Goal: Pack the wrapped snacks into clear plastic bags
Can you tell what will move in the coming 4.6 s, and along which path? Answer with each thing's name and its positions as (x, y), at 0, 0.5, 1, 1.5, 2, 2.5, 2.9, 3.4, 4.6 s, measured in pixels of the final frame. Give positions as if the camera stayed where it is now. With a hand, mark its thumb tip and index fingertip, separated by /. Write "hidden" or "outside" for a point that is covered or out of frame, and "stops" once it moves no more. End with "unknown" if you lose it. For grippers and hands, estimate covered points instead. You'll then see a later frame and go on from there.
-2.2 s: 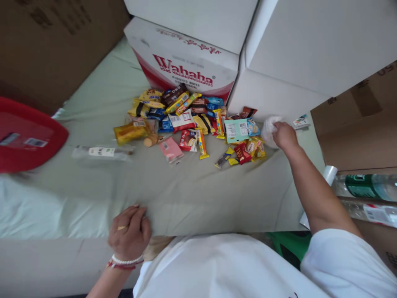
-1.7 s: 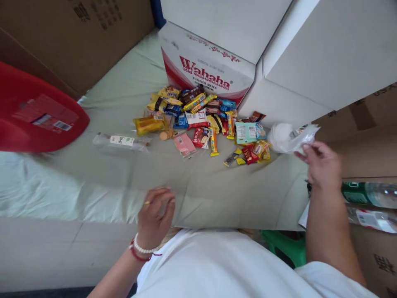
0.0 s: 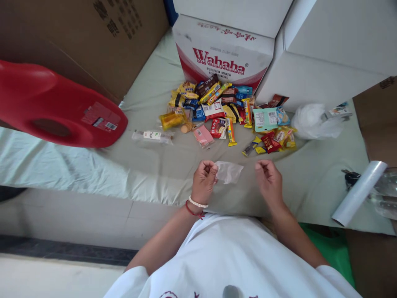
clear plastic bag: (228, 172) (223, 166) (222, 169) (220, 172) (232, 174) (242, 171) (242, 176) (240, 179) (224, 181)
left hand: (219, 165)/(214, 167) (200, 160)/(196, 164) (197, 167)/(191, 162) (230, 172)/(227, 176) (220, 169)/(215, 171) (243, 177)/(234, 178) (222, 168)/(214, 169) (237, 178)/(234, 179) (189, 196)/(179, 196)
right hand: (248, 168)/(249, 165) (255, 168)/(255, 168) (256, 175)/(255, 174) (249, 202)/(242, 195) (250, 170)/(250, 174) (253, 176)/(251, 181) (270, 182)/(268, 186) (244, 167)/(244, 168) (239, 152)/(239, 155)

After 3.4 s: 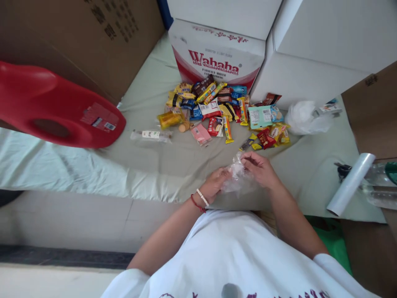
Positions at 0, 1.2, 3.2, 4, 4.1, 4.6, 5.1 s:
clear plastic bag: (237, 174) (221, 177) (239, 175) (228, 181) (226, 181) (226, 183) (221, 184)
pink snack packet: (200, 134) (200, 134) (200, 134) (194, 133) (193, 127) (222, 170) (220, 173)
left hand: (234, 172)/(231, 174) (188, 192)/(178, 193) (219, 169)/(226, 169) (217, 187)/(214, 157) (215, 190)/(211, 159) (213, 192)/(207, 162) (212, 191)/(206, 162)
right hand: (240, 161)/(240, 163) (235, 149)/(236, 151) (200, 199)/(193, 192) (196, 140)/(199, 131) (197, 133)/(197, 126) (219, 169)/(214, 162) (182, 129)/(190, 124)

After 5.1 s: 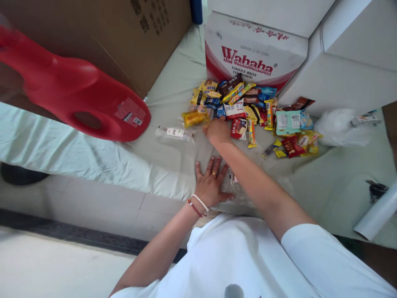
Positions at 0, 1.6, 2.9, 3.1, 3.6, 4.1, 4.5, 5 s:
brown and black snack packet: hidden (252, 95) (252, 95) (252, 95) (248, 97) (258, 118) (244, 178) (244, 176)
left hand: (232, 194)/(227, 165) (228, 188)/(227, 166) (221, 192)/(219, 160) (221, 192)/(219, 160) (223, 195)/(218, 160) unknown
right hand: (205, 128)/(213, 123) (275, 148)/(276, 129) (250, 166)/(245, 166) (261, 108)/(257, 104) (248, 106)/(250, 103) (252, 129)/(254, 115) (246, 184)/(239, 169) (247, 180)/(238, 166)

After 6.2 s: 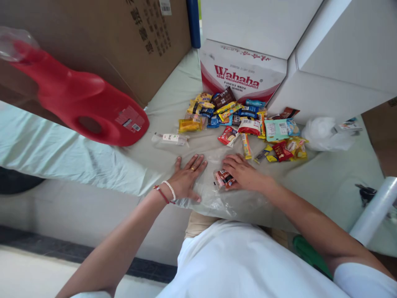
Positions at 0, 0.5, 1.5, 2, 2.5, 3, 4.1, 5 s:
clear plastic bag: (225, 186) (219, 187) (225, 180) (224, 174) (216, 175) (226, 170) (232, 174) (249, 172)
brown and black snack packet: (227, 178) (219, 183) (225, 179) (222, 173) (218, 174) (224, 170) (229, 174) (249, 171)
left hand: (201, 198)/(206, 163) (192, 195)/(196, 168) (206, 193)/(208, 190) (204, 176)/(195, 167) (201, 169)/(201, 171) (222, 178)/(229, 170) (226, 172)/(226, 171) (241, 185)/(238, 175)
right hand: (226, 188)/(221, 170) (218, 192)/(213, 170) (245, 182)/(240, 183) (235, 156)/(234, 148) (221, 167)/(216, 166) (232, 182)/(225, 180) (243, 171)/(246, 168) (246, 174)/(243, 168)

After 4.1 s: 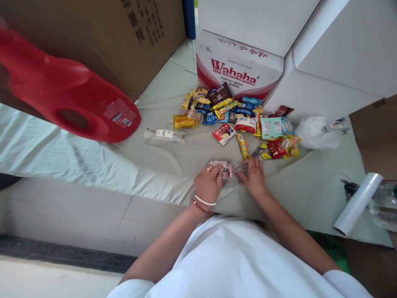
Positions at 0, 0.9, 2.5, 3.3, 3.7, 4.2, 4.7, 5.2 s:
clear plastic bag: (228, 171) (244, 169) (343, 122) stops
brown and black snack packet: (226, 171) (245, 168) (343, 122) stops
left hand: (222, 169)/(222, 168) (238, 182)/(234, 172) unknown
right hand: (238, 168)/(242, 165) (242, 171)/(240, 165) (339, 133)/(334, 130) (245, 190)/(244, 191) (242, 183)/(240, 188) (244, 182)/(242, 184) (256, 178)/(254, 180) (253, 180)/(256, 168)

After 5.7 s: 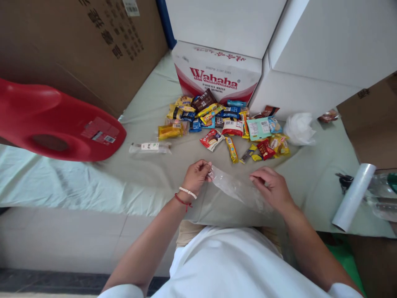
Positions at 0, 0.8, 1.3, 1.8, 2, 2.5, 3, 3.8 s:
clear plastic bag: (233, 187) (230, 182) (235, 187) (234, 183) (232, 182) (234, 180) (229, 160) (231, 177)
left hand: (215, 162)/(210, 170) (217, 167)/(217, 173) (227, 174)/(228, 178) (213, 163)/(211, 166) (212, 159)/(210, 163) (212, 161)/(209, 162) (217, 165)/(213, 165) (208, 168)/(206, 170)
right hand: (249, 180)/(246, 180) (227, 174)/(229, 178) (229, 172)/(228, 171) (248, 160)/(248, 162) (248, 157)/(246, 161) (254, 169)/(254, 166) (228, 179)/(226, 178) (249, 169)/(249, 174)

